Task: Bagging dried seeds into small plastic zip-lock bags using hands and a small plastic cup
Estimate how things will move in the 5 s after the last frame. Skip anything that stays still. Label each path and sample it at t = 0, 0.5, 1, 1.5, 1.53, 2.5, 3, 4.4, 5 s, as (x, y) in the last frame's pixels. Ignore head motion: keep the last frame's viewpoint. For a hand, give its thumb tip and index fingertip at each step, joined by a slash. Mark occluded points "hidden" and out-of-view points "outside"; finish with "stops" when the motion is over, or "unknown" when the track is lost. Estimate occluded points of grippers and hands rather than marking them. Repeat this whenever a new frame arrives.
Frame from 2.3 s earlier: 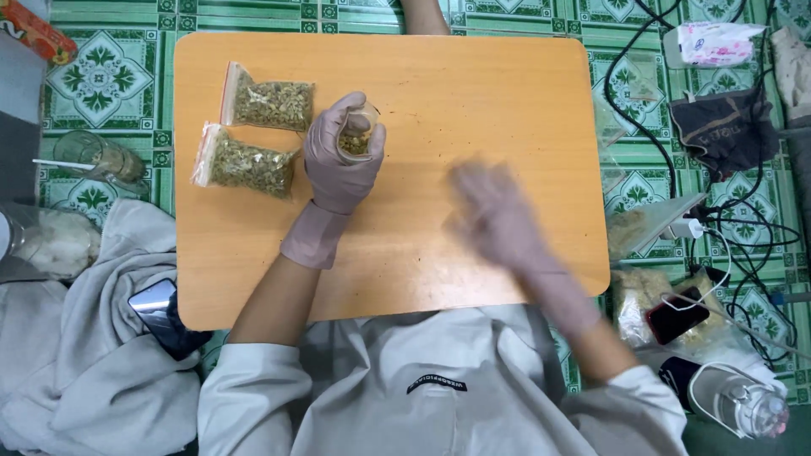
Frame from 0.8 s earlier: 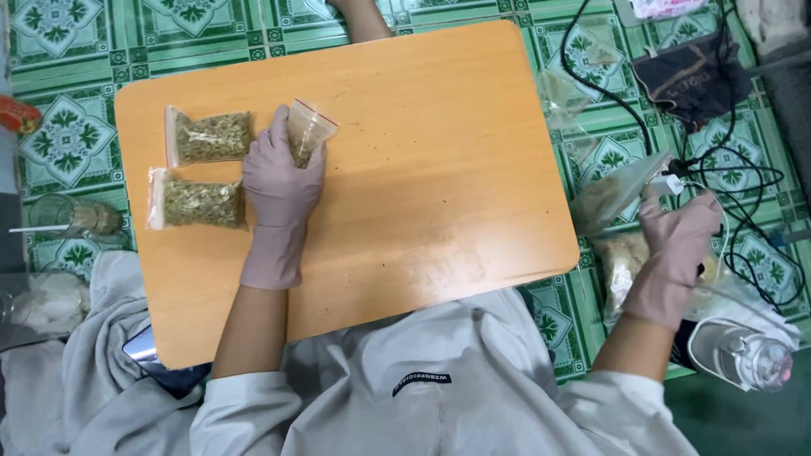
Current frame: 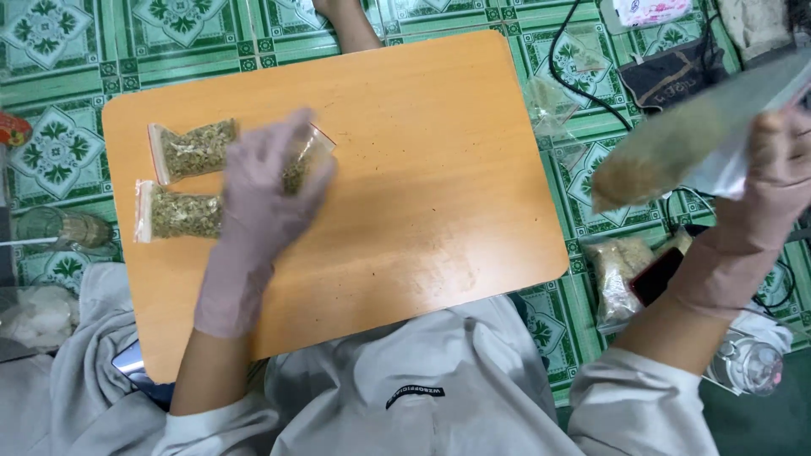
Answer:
large zip-lock bag of seeds: (691, 142) (448, 155) (390, 162) (388, 163) (388, 162) (389, 167) (418, 157) (428, 168) (447, 155)
left hand: (327, 162)/(309, 120) (422, 164)/(408, 192) (417, 162)/(412, 194) (409, 166)/(409, 195) (408, 166)/(409, 195) (390, 167)/(399, 203) (398, 142)/(390, 184) (393, 164)/(347, 101) (409, 183)/(402, 156)
right hand: (750, 130)/(750, 122) (499, 143)/(499, 148) (422, 188)/(432, 218) (409, 190)/(422, 218) (411, 190)/(424, 217) (407, 193)/(432, 206) (477, 97)/(468, 135) (418, 142)/(412, 130) (477, 113)/(484, 119)

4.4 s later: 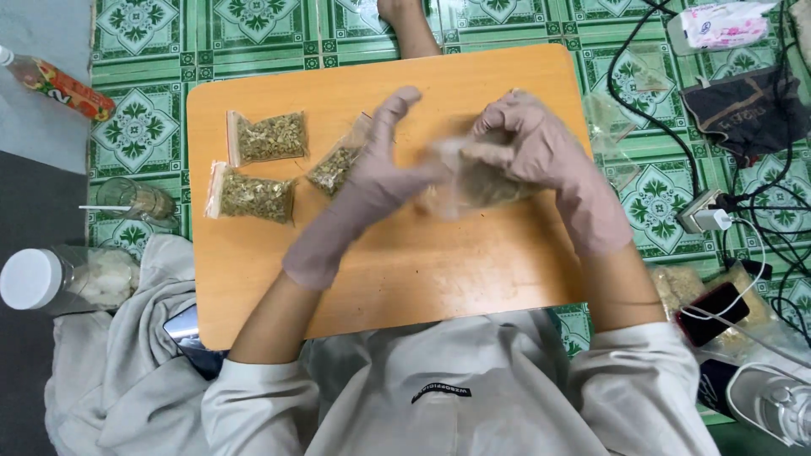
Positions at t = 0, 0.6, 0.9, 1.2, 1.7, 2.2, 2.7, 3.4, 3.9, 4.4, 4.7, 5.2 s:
large zip-lock bag of seeds: (484, 171) (504, 160) (522, 138) (529, 132) (531, 134) (534, 134) (539, 135) (547, 140) (567, 139) (563, 137) (574, 137) (565, 147)
left hand: (451, 164)/(413, 98) (463, 184)/(459, 157) (457, 186)/(459, 145) (460, 190)/(456, 140) (456, 187)/(446, 138) (409, 156)/(419, 132) (412, 153)/(412, 124) (406, 163)/(418, 126) (454, 152)/(462, 124) (458, 155)/(468, 127) (472, 138)/(484, 121) (532, 107)/(525, 105)
right hand: (478, 144)/(473, 132) (540, 119)/(545, 127) (564, 99)/(578, 105) (566, 91)/(591, 94) (588, 92)/(603, 94) (602, 87)/(615, 88) (601, 90)/(616, 90) (615, 95)/(629, 97) (643, 92)/(653, 98) (646, 90)/(653, 89) (655, 94)/(659, 91) (624, 127)/(627, 118)

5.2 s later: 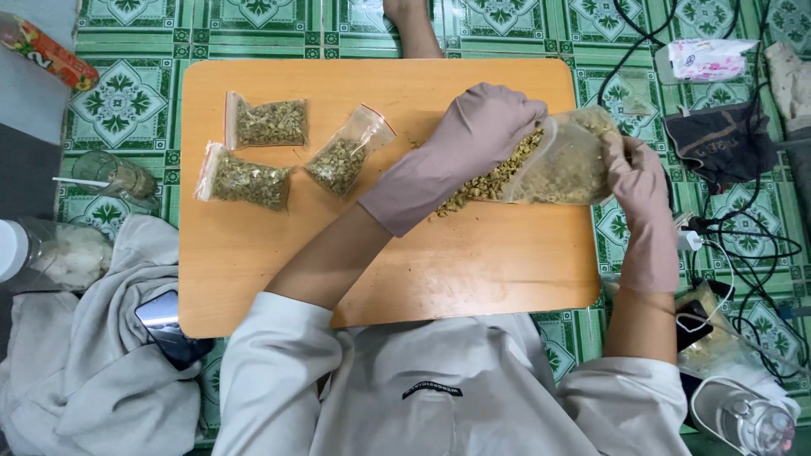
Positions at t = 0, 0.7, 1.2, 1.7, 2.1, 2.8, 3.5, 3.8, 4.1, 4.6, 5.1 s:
small zip-lock bag of seeds: (347, 153) (347, 153) (347, 153) (347, 153) (347, 153) (347, 153) (363, 134) (370, 128) (369, 130) (365, 132) (361, 131)
large zip-lock bag of seeds: (561, 158) (554, 153) (605, 128) (603, 146) (625, 135) (695, 156) (626, 205) (637, 208) stops
pile of loose dried seeds: (471, 189) (471, 189) (471, 189) (471, 189) (471, 189) (471, 189) (471, 189) (471, 189) (439, 170) (440, 169) (432, 170)
left hand: (534, 117)/(527, 115) (557, 112)/(548, 116) (493, 103)/(506, 92) (578, 180)/(551, 92) (572, 172)/(538, 80) (347, 150)/(314, 77) (379, 158)/(348, 98) (389, 150)/(369, 92) (386, 139)/(362, 86) (394, 138)/(351, 91) (398, 139)/(358, 90)
right hand: (615, 145)/(617, 137) (587, 143)/(576, 168) (723, 73)/(700, 96) (698, 121)/(691, 133) (649, 140)/(660, 137) (764, 140)/(773, 134) (633, 232)/(637, 222) (500, 226)/(546, 150) (409, 219)/(427, 131) (411, 177)/(423, 161) (400, 219)/(417, 128)

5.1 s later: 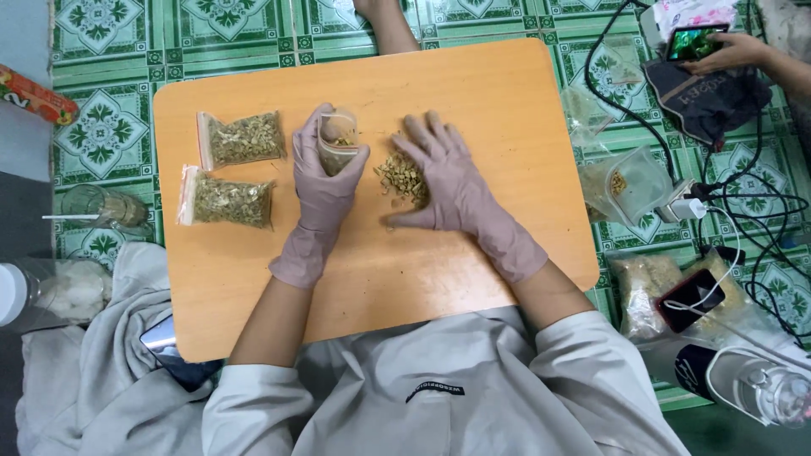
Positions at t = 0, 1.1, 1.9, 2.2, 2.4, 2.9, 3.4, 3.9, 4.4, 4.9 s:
small zip-lock bag of seeds: (337, 142) (351, 151) (367, 160) (370, 160) (373, 164) (382, 168) (378, 164) (387, 166) stops
pile of loose dried seeds: (403, 176) (396, 168) (399, 175) (400, 178) (414, 182) (410, 145) (394, 145) (396, 147) (423, 196) (423, 196)
left hand: (374, 146)/(326, 103) (385, 162)/(343, 111) (397, 175)/(360, 116) (400, 177)/(364, 118) (402, 181)/(368, 121) (408, 189)/(378, 126) (405, 184)/(375, 119) (423, 181)/(378, 122) (404, 174)/(384, 126) (403, 175)/(387, 130)
right hand: (386, 225)/(392, 133) (387, 190)/(397, 146) (399, 203)/(401, 149) (396, 182)/(399, 162) (419, 188)/(405, 163) (419, 161)/(399, 146) (399, 159)/(397, 158) (397, 167)/(401, 162) (405, 125)/(406, 142) (412, 126)/(408, 124)

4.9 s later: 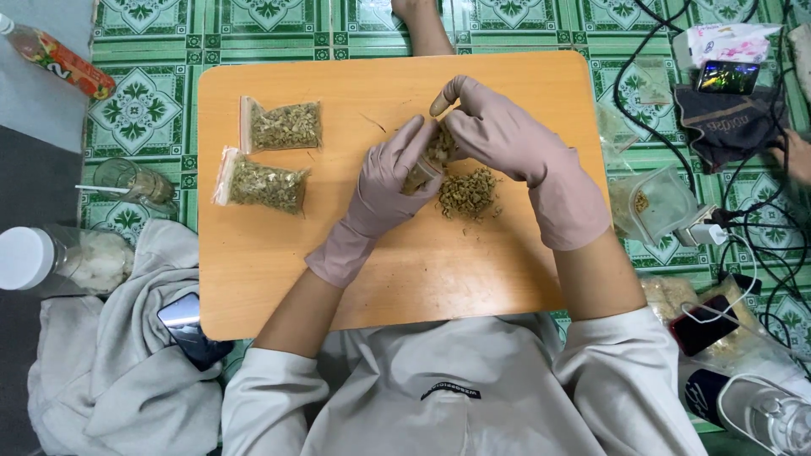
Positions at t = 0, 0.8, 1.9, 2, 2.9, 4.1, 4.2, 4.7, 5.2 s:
small zip-lock bag of seeds: (426, 165) (417, 160) (407, 157) (406, 155) (407, 157) (415, 160) stops
pile of loose dried seeds: (466, 194) (466, 194) (466, 194) (466, 194) (435, 178) (446, 163) (451, 158) (462, 129) (443, 136)
left hand: (436, 171)/(428, 125) (443, 175)/(408, 106) (437, 168)/(409, 126) (437, 166)/(409, 124) (438, 169)/(408, 126) (444, 175)/(415, 127) stops
right hand: (455, 122)/(450, 120) (439, 136)/(436, 126) (457, 218)/(476, 136) (453, 247)/(472, 156) (415, 185)/(416, 156) (439, 162)/(437, 146) (442, 174)/(436, 155) (454, 153)/(446, 132) (435, 156)/(430, 139)

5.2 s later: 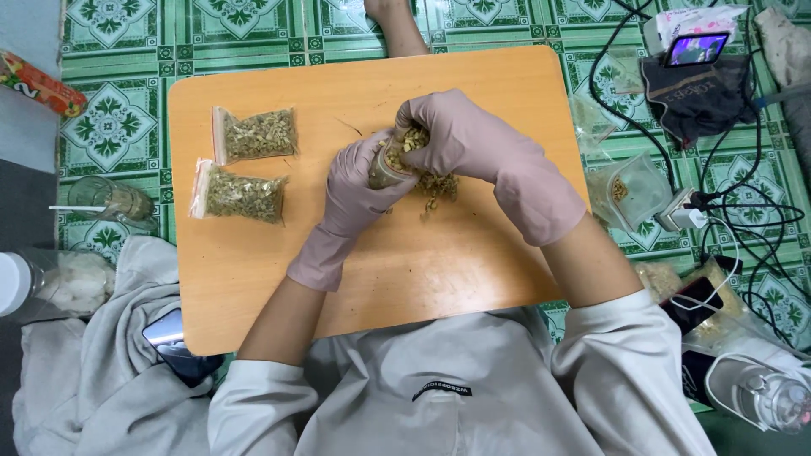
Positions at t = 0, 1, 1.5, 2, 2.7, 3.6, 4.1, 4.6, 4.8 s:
pile of loose dried seeds: (413, 139) (410, 139) (409, 138) (406, 148) (421, 197) stops
left hand: (419, 177)/(389, 127) (430, 169)/(394, 124) (422, 167)/(397, 120) (423, 171)/(397, 118) (418, 170)/(384, 121) (407, 171)/(385, 121) (408, 173)/(390, 124) (406, 167)/(388, 125) (400, 160)/(375, 122)
right hand: (409, 159)/(403, 143) (394, 160)/(404, 149) (402, 160)/(403, 145) (424, 142)/(429, 160) (394, 143)/(395, 151) (396, 154)/(396, 169) (406, 170)/(407, 174) (419, 167)/(403, 164) (443, 154)/(428, 142)

